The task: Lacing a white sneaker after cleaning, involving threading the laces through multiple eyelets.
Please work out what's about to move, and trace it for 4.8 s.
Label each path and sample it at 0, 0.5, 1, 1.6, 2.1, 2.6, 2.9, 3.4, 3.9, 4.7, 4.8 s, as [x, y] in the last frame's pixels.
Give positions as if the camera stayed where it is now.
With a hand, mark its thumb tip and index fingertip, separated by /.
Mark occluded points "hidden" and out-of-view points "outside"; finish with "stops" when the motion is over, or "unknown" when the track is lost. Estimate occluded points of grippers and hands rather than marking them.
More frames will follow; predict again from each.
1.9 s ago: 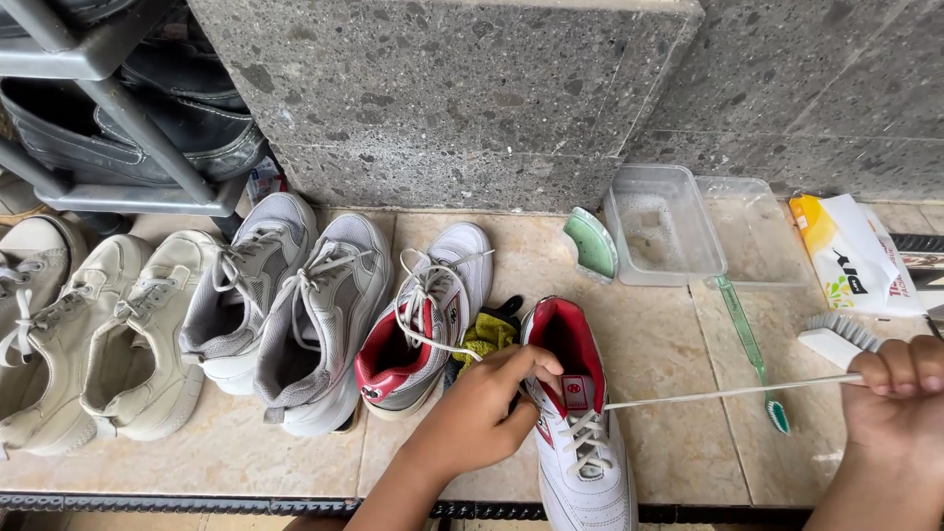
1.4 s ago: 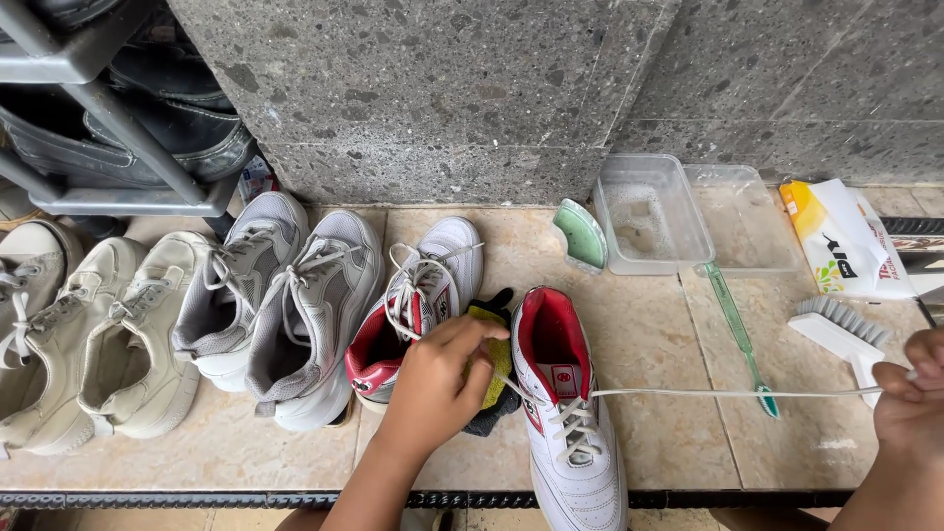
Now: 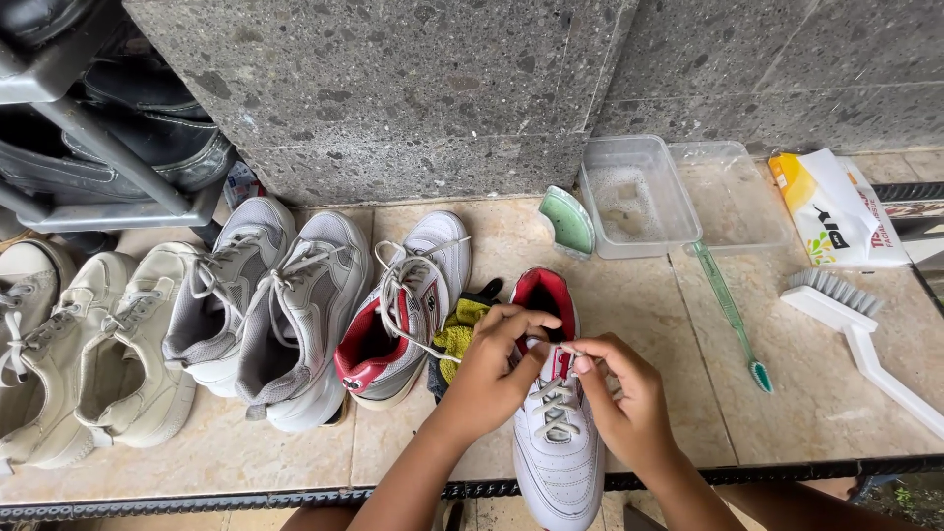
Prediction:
white shoelace: [558, 386] [548, 390] [545, 394] [541, 387] [542, 384] [542, 383] [542, 388] stops
left hand: [538, 351]/[560, 327] [502, 368]/[528, 338] [511, 370]/[506, 358] [507, 369]/[507, 364] [506, 367]/[504, 356] [504, 371]/[525, 349] [507, 362]/[520, 359] [511, 358]/[529, 354] [515, 357]/[531, 353] [515, 357]/[524, 344] [517, 354]/[518, 330]
right hand: [580, 361]/[566, 350] [566, 364]/[546, 347] [541, 364]/[531, 357] [536, 357]/[526, 350] [543, 362]/[553, 370] [546, 351]/[578, 362] [541, 357]/[573, 369] [542, 359]/[576, 375] [540, 361]/[578, 383] [542, 359]/[578, 375] [541, 356]/[576, 375]

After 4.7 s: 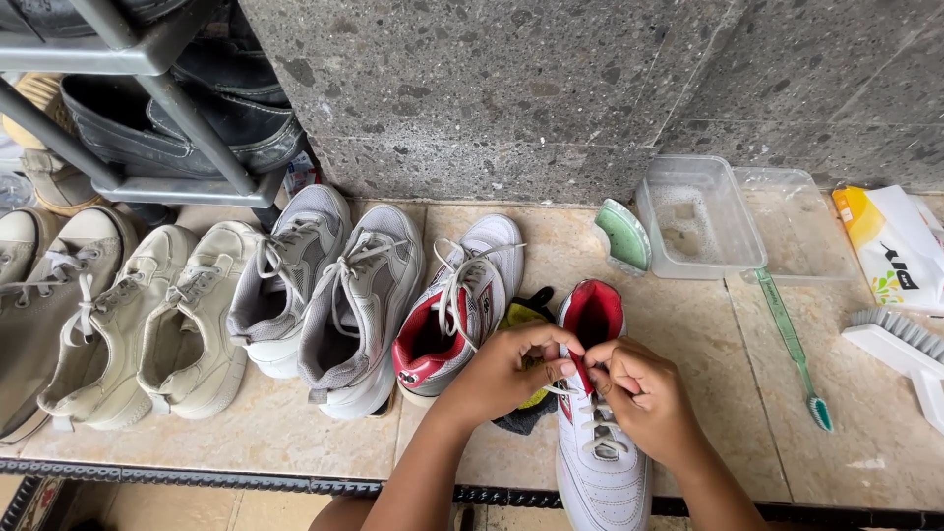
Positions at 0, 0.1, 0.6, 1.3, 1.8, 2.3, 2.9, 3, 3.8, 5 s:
white sneaker with red lining: [596, 414] [595, 412] [589, 407] [581, 411] [567, 424] [576, 420] [580, 424] [583, 425] [595, 432] [596, 432]
white shoelace: [594, 413] [595, 410] [591, 405] [580, 413] [556, 415] [563, 410] [573, 416] [576, 417] [583, 413] [580, 401]
left hand: [574, 369]/[584, 356] [576, 366]/[579, 341] [562, 356]/[585, 345] [558, 384]/[580, 343] [554, 375]/[565, 339] [543, 357]/[561, 362] [571, 388]/[576, 376] [574, 390]/[578, 375] [554, 335]/[573, 340] [499, 305]/[536, 339]
right hand: [597, 373]/[638, 394] [597, 370]/[636, 393] [598, 371]/[626, 380] [577, 370]/[607, 399] [570, 386]/[572, 361] [575, 380]/[576, 374] [584, 378]/[585, 378] [587, 380]/[588, 381] [603, 407]/[608, 414] [617, 412]/[619, 422]

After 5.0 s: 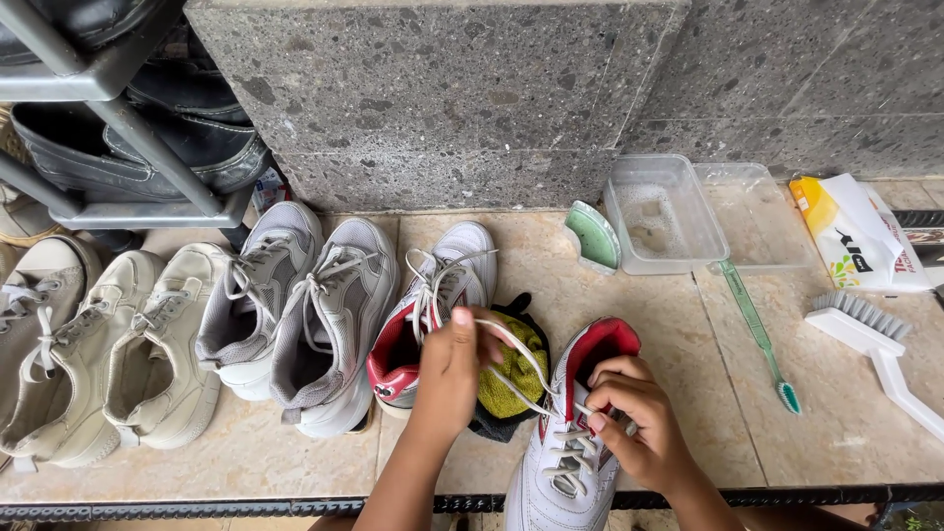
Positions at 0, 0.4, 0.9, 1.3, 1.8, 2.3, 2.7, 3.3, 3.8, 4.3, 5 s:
white shoelace: [553, 406] [568, 435] [553, 412] [577, 424] [570, 440] [572, 439] [562, 416] [560, 412] [558, 416] [553, 398] [549, 394]
left hand: [468, 316]/[509, 347] [569, 404]/[540, 418] [443, 329]/[484, 345] [566, 388]/[583, 367] [531, 415]/[499, 428] [547, 416]/[534, 407] [530, 379]/[535, 350] [551, 393]/[483, 293] [505, 384]/[502, 403] [555, 390]/[529, 416] [517, 342]/[529, 366]
right hand: [591, 415]/[595, 424] [589, 415]/[594, 424] [601, 427]/[599, 432] [616, 417]/[593, 431] [604, 417]/[593, 425] [627, 414]/[600, 419] [650, 416]/[611, 414] [649, 409]/[612, 414] stops

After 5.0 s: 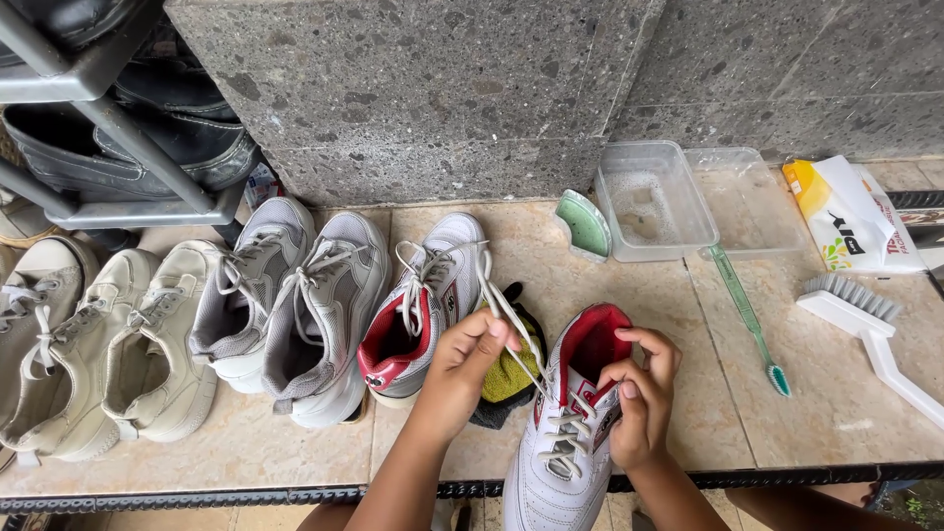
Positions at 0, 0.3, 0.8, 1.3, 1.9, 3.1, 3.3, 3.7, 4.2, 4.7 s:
white shoelace: [534, 376] [527, 371] [465, 375] [484, 393] [560, 415] [560, 405] [562, 414] stops
left hand: [502, 326]/[514, 349] [445, 314]/[458, 309] [230, 301]/[229, 293] [350, 320]/[360, 306] [579, 381]/[580, 366] [567, 376]/[573, 355] [578, 390]/[581, 377] [570, 379]/[566, 375] [577, 387]/[573, 383] [580, 380]/[585, 377]
right hand: [633, 385]/[598, 392] [634, 386]/[600, 394] [633, 383]/[600, 392] [628, 386]/[599, 394] [614, 394]/[569, 383] stops

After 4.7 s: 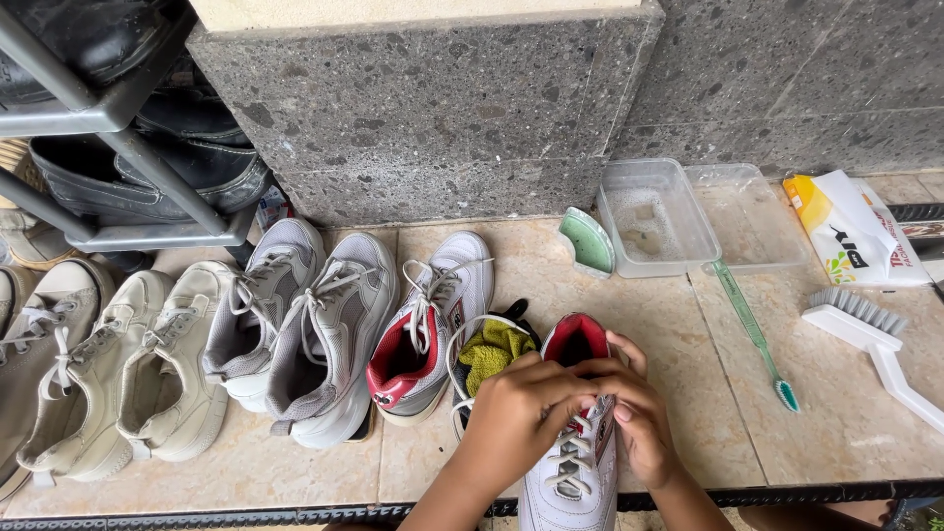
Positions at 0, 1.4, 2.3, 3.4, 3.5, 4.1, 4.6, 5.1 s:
white sneaker with red lining: [572, 432] [589, 428] [590, 423] stops
white shoelace: [571, 437] [591, 439] [589, 432] [597, 422] stops
left hand: [589, 397]/[593, 394] [608, 406]/[607, 373] [603, 395]/[591, 407] [589, 422]/[588, 402] [593, 425]/[591, 407] [608, 421]/[600, 400] [591, 417]/[587, 399] [631, 431]/[585, 400]
right hand: [618, 408]/[577, 405] [637, 395]/[599, 395] [642, 386]/[582, 393] [645, 413]/[633, 429] [641, 415]/[634, 429] [645, 412]/[624, 429] stops

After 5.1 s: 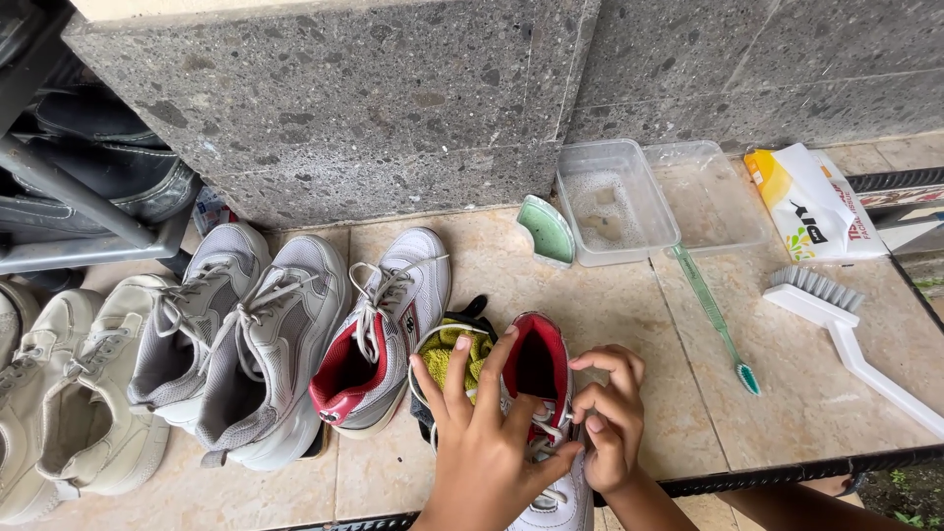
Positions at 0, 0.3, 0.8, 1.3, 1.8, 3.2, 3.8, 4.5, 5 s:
white shoelace: [549, 432] [550, 431] [548, 431] [550, 426] [562, 423] [564, 400] [556, 403] [556, 403] [499, 415]
left hand: [583, 438]/[537, 407] [577, 434]/[547, 410] [569, 437]/[555, 416] [543, 405]/[534, 388] [517, 391]/[522, 398] [508, 384]/[520, 388] [535, 399]/[538, 398] [533, 395]/[537, 396] [390, 336]/[394, 344]
right hand: [598, 417]/[579, 427] [596, 416]/[580, 426] [575, 417]/[578, 429] [594, 400]/[577, 408] [607, 403]/[588, 406] [599, 383]/[600, 386] [590, 415]/[543, 378] [591, 404]/[547, 385] [616, 399]/[577, 396]

